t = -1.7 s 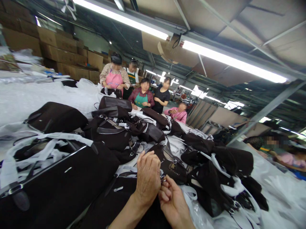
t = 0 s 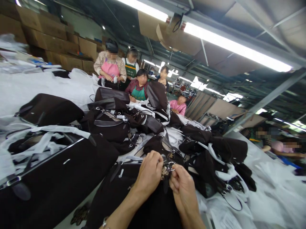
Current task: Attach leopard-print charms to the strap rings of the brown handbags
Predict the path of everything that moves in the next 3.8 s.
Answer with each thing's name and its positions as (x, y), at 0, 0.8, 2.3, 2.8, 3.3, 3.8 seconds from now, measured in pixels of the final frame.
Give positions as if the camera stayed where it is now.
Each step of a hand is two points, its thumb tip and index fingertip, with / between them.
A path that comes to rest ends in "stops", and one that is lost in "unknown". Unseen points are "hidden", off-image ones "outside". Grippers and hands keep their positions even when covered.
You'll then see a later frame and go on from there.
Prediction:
leopard-print charm with beaded chain: (165, 171) (179, 165) (142, 140) (139, 137) stops
dark brown handbag with white-wrapped handle: (131, 197) (145, 185) (145, 153) stops
left hand: (161, 161)/(164, 165) (176, 158)/(178, 162) (142, 124)/(140, 127) (136, 125)/(136, 126) stops
right hand: (174, 166)/(174, 172) (190, 162)/(190, 168) (143, 135)/(145, 135) (141, 133)/(142, 135) (144, 132)/(147, 135) (143, 132)/(144, 134)

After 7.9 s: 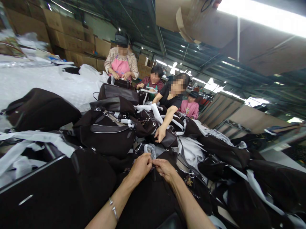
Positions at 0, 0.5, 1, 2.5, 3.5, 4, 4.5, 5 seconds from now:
leopard-print charm with beaded chain: (153, 163) (151, 170) (150, 166) (150, 173) (155, 186) (155, 187) (155, 188) (155, 190)
dark brown handbag with white-wrapped handle: (147, 200) (147, 211) (147, 211) (147, 220) (153, 207) (154, 206) (154, 208) (154, 210)
left hand: (149, 163)/(151, 166) (146, 170)/(148, 168) (147, 167)/(148, 165) (148, 174)/(150, 168) (152, 181)/(154, 182) (150, 192)/(154, 191) (149, 193)/(152, 194) (153, 190)/(155, 192)
right hand: (152, 161)/(154, 163) (151, 166)/(150, 168) (150, 163)/(148, 162) (151, 175)/(150, 173) (159, 185)/(155, 185) (159, 196)/(153, 197) (156, 198)/(153, 199) (156, 194)/(157, 194)

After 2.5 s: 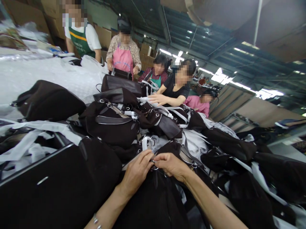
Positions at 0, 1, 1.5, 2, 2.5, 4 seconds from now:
leopard-print charm with beaded chain: (153, 162) (158, 173) (158, 174) (158, 176) (158, 177) hidden
dark brown handbag with white-wrapped handle: (151, 202) (156, 191) (157, 191) (157, 192) stops
left hand: (151, 162)/(154, 157) (155, 169)/(157, 170) (154, 178)/(157, 178) (152, 180)/(155, 180) (156, 177)/(158, 179) (169, 170)/(170, 171)
right hand: (154, 164)/(153, 162) (162, 172)/(158, 172) (162, 182)/(156, 183) (159, 184)/(156, 185) (159, 181)/(160, 180) (164, 162)/(163, 163)

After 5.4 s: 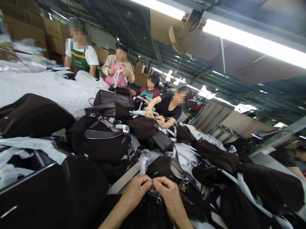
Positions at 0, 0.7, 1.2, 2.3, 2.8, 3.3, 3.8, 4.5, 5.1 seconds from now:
leopard-print charm with beaded chain: (152, 187) (142, 200) (141, 199) (150, 164) (151, 166) (151, 168) (149, 169) (145, 173) (144, 178)
dark brown handbag with white-wrapped handle: (147, 216) (145, 213) (143, 215) (142, 197) (143, 197) (143, 199) (140, 204) (138, 210) (137, 216)
left hand: (153, 181)/(153, 189) (151, 175)/(150, 184) (146, 169)/(145, 174) (151, 148)/(150, 151) (150, 150)/(149, 154) (150, 151)/(150, 155) (150, 151)/(148, 154) (142, 151)/(141, 156) (142, 158)/(142, 163)
right hand: (154, 182)/(152, 183) (157, 174)/(156, 177) (156, 175)/(156, 174) (158, 151)/(160, 153) (160, 155)/(162, 157) (160, 158)/(162, 159) (160, 158)/(161, 158) (163, 161)/(163, 160) (162, 167)/(162, 165)

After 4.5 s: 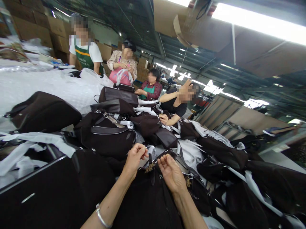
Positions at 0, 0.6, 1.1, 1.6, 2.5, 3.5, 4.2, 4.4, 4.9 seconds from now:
leopard-print charm with beaded chain: (150, 168) (148, 173) (149, 176) (155, 187) (138, 166) (139, 171) (136, 172) (138, 170) (138, 173)
dark brown handbag with white-wrapped handle: (143, 202) (143, 208) (144, 213) (141, 228) (136, 199) (136, 200) (137, 186) (139, 184) (139, 187)
left hand: (147, 146)/(146, 151) (147, 153)/(146, 158) (147, 156)/(146, 160) (157, 175)/(160, 179) (138, 153)/(136, 155) (139, 153)/(135, 157) stops
right hand: (167, 157)/(167, 156) (166, 162)/(166, 161) (163, 165)/(163, 166) (168, 181)/(168, 183) (148, 170)/(145, 172) (154, 171)/(154, 175) (147, 172)/(145, 174) (147, 168)/(148, 170) (149, 168)/(150, 171)

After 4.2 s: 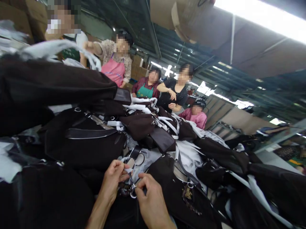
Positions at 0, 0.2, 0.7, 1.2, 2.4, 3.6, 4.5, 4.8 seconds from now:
leopard-print charm with beaded chain: (125, 190) (127, 187) (128, 191) (128, 191) (131, 191) (129, 192) (151, 184) (135, 200)
dark brown handbag with white-wrapped handle: (125, 213) (128, 210) (128, 213) (129, 215) (130, 217) (125, 228) outside outside
left hand: (127, 161)/(124, 166) (126, 161)/(123, 166) (127, 162)/(124, 167) (127, 164)/(125, 169) (128, 164)/(125, 169) (132, 168)/(131, 173) (152, 172)/(151, 177) (131, 181)/(129, 187)
right hand: (140, 189)/(137, 193) (141, 183)/(141, 187) (142, 183)/(144, 187) (144, 184)/(144, 189) (144, 184)/(144, 189) (144, 185)/(143, 189) (163, 175)/(164, 178) (160, 206)/(159, 211)

